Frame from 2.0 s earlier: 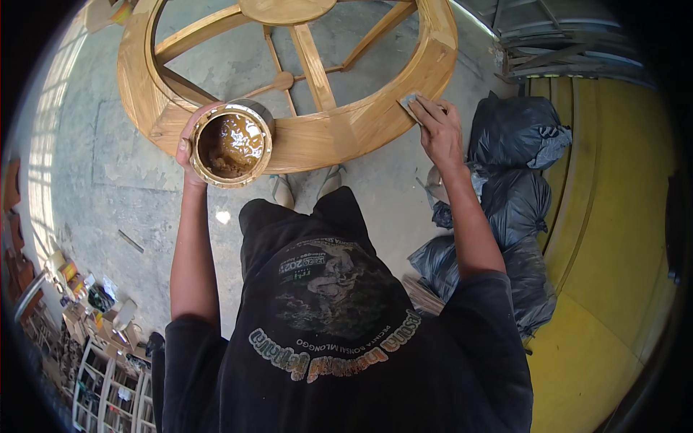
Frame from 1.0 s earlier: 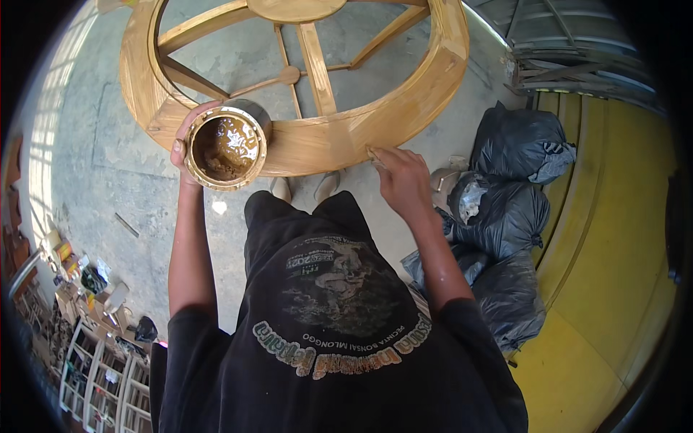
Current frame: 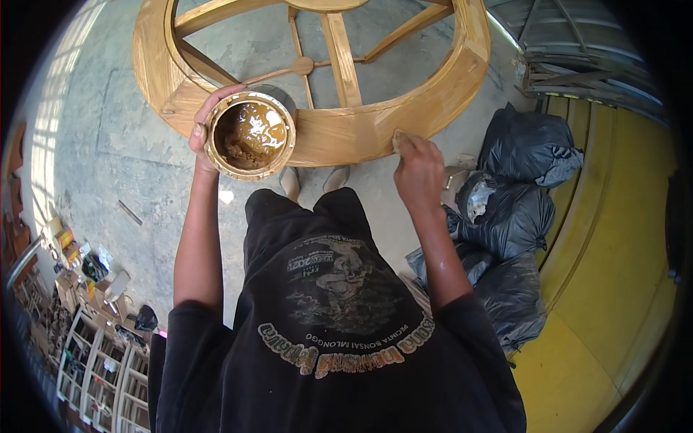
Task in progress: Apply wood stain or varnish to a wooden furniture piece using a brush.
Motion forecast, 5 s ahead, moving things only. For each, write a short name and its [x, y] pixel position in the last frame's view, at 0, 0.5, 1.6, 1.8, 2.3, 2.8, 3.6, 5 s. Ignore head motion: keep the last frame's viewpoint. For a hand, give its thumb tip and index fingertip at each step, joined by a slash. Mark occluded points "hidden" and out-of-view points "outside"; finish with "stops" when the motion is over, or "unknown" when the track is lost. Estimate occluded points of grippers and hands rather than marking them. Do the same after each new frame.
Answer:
open tin can of brown wood finish: [251, 132] [253, 130] [243, 131] [241, 131] [250, 131] [251, 130] [251, 129] [214, 141]
small flat applicator scraper: [400, 142] [398, 147] [447, 121] [440, 109] [446, 102] [384, 159] [444, 116] [463, 101]
left hand: [192, 121]/[243, 88] [193, 120]/[241, 86] [186, 124]/[231, 89] [183, 126]/[229, 89] [191, 125]/[236, 87] [193, 126]/[238, 87] [193, 125]/[237, 87] [156, 146]/[192, 108]
right hand: [407, 154]/[403, 137] [414, 165]/[400, 145] [454, 135]/[451, 118] [452, 129]/[444, 109] [449, 109]/[447, 97] [394, 174]/[390, 157] [447, 129]/[443, 113] [476, 113]/[463, 95]

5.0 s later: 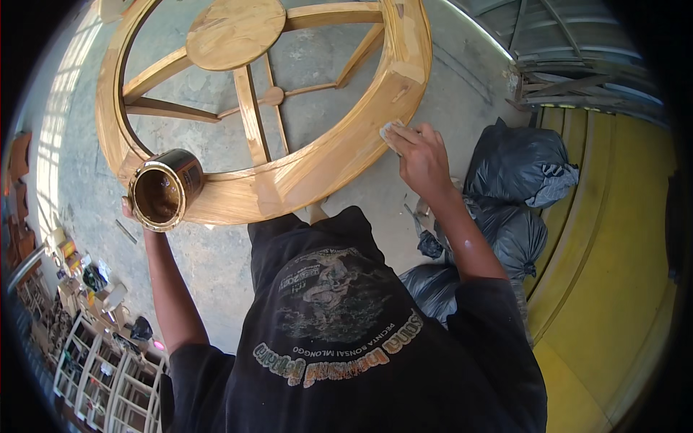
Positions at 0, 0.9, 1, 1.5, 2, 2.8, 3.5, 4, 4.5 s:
open tin can of brown wood finish: [165, 191] [201, 190] [205, 197] [213, 212] [169, 181] [165, 195] stops
small flat applicator scraper: [391, 134] [206, 219] [188, 226] [210, 237] [372, 155] [419, 103] [419, 94] [425, 82] [366, 143]
left hand: [118, 199]/[148, 161] [152, 222]/[163, 150] [159, 235]/[165, 151] [185, 245]/[178, 171] [129, 210]/[143, 168] [135, 227]/[138, 186] stops
right hand: [410, 146]/[391, 128] [234, 232]/[225, 206] [217, 237]/[205, 217] [223, 234]/[210, 226] [385, 159]/[376, 139] [426, 115]/[415, 98] [433, 112]/[417, 95] [429, 94]/[423, 79] [382, 150]/[372, 132]

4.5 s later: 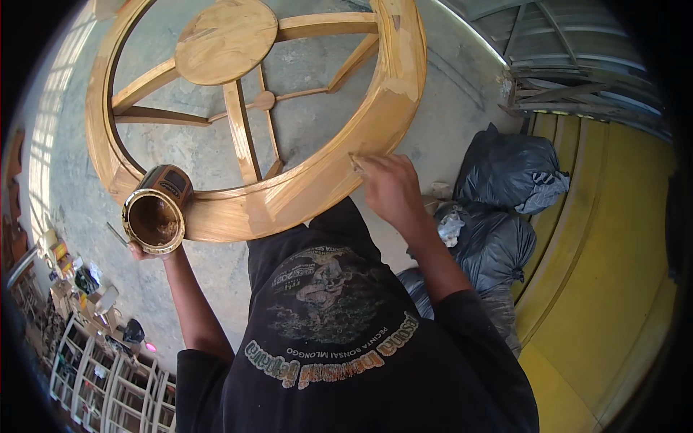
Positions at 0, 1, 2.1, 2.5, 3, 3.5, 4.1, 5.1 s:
open tin can of brown wood finish: [158, 210] [160, 209] [163, 206] [165, 206] [158, 233] [172, 289] [211, 291] [230, 315]
small flat applicator scraper: [356, 163] [389, 122] [417, 109] [367, 140] [401, 189] [368, 212] [381, 175] [355, 185]
left hand: [127, 247]/[130, 201] [129, 250]/[134, 196] [130, 241]/[138, 195] [130, 241]/[138, 196] [122, 265]/[128, 222] [139, 304]/[147, 270] [184, 320]/[184, 281] [204, 336]/[205, 304]
right hand: [372, 171]/[362, 153] [395, 131]/[391, 115] [424, 121]/[417, 107] [368, 151]/[367, 136] [407, 188]/[404, 183] [372, 211]/[370, 205] [381, 189]/[380, 175] [362, 195]/[354, 179]

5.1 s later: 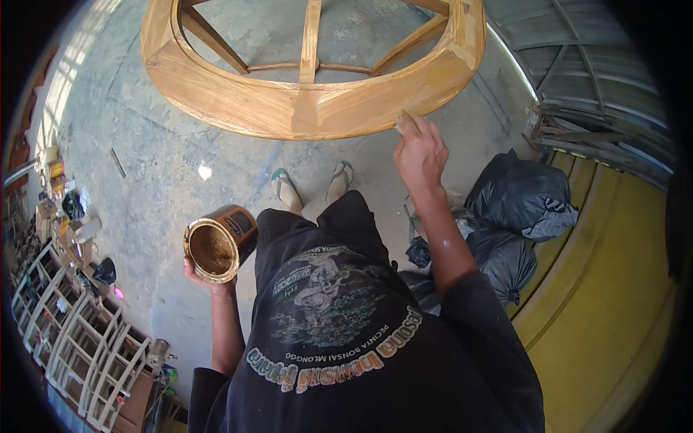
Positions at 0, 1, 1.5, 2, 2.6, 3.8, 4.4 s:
open tin can of brown wood finish: [220, 244] [239, 236] [256, 227] [234, 216] [225, 214] [182, 76] [182, 77]
small flat applicator scraper: [405, 122] [383, 127] [443, 141] [473, 84] [475, 68] [459, 91] [456, 84]
left hand: [182, 259]/[196, 224] [200, 245]/[216, 215] [217, 235]/[233, 210] [196, 234]/[211, 198] [186, 236]/[195, 193] [156, 93]/[163, 60] [156, 92]/[166, 60]
right hand: [409, 134]/[406, 115] [390, 144]/[385, 124] [443, 139]/[437, 138] [470, 90]/[478, 79] [473, 75]/[474, 65] [452, 96]/[466, 86] [449, 88]/[458, 78]

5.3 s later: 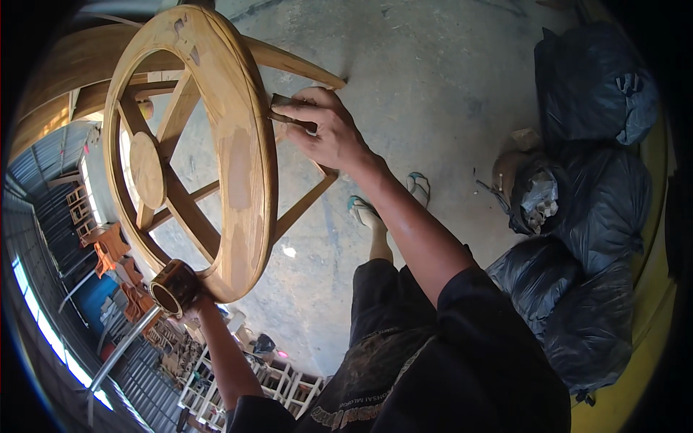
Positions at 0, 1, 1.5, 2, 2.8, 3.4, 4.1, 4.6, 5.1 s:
open tin can of brown wood finish: [175, 288] [180, 289] [182, 289] [179, 289] [178, 289] [177, 289] [185, 285] [226, 314] [341, 284]
small flat applicator scraper: [290, 111] [278, 99] [287, 105] [294, 111] [284, 109] [289, 128] [377, 152] [332, 56] [233, 36]
right hand: [293, 125]/[283, 107] [292, 118]/[269, 101] [303, 120]/[283, 104] [296, 130]/[286, 108] [284, 117]/[287, 96] [281, 129]/[284, 112] [380, 138]/[370, 147] [331, 58]/[326, 54] [254, 26]/[226, 41]

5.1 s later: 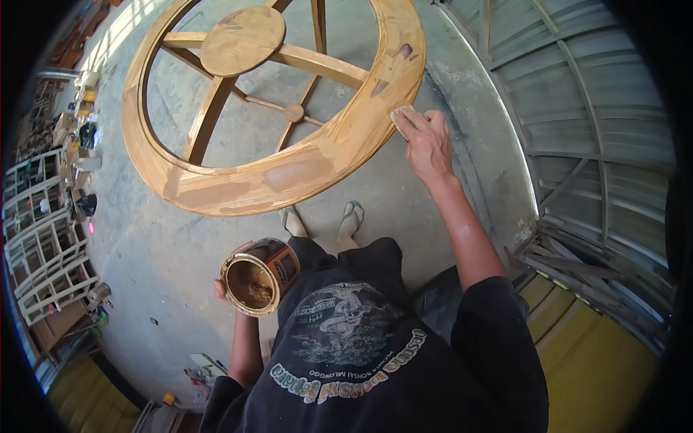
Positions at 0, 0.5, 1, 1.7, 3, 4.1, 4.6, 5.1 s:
open tin can of brown wood finish: [260, 277] [267, 281] [249, 277] [243, 262] [228, 265] stops
small flat applicator scraper: [402, 117] [389, 119] [395, 185] [387, 163] [399, 120] [376, 153] [389, 132] [376, 153]
left hand: [211, 281]/[246, 242] [221, 284]/[256, 248] [199, 278]/[237, 244] [200, 244]/[230, 216] [190, 257]/[215, 231] [192, 261]/[218, 235] [189, 264]/[212, 240] [191, 255]/[216, 231]
right hand: [412, 132]/[398, 113] [398, 124]/[388, 114] [397, 182]/[392, 180] [389, 168]/[381, 162] [396, 122]/[402, 113] [375, 153]/[383, 141] [384, 134]/[389, 122] [374, 152]/[381, 140]

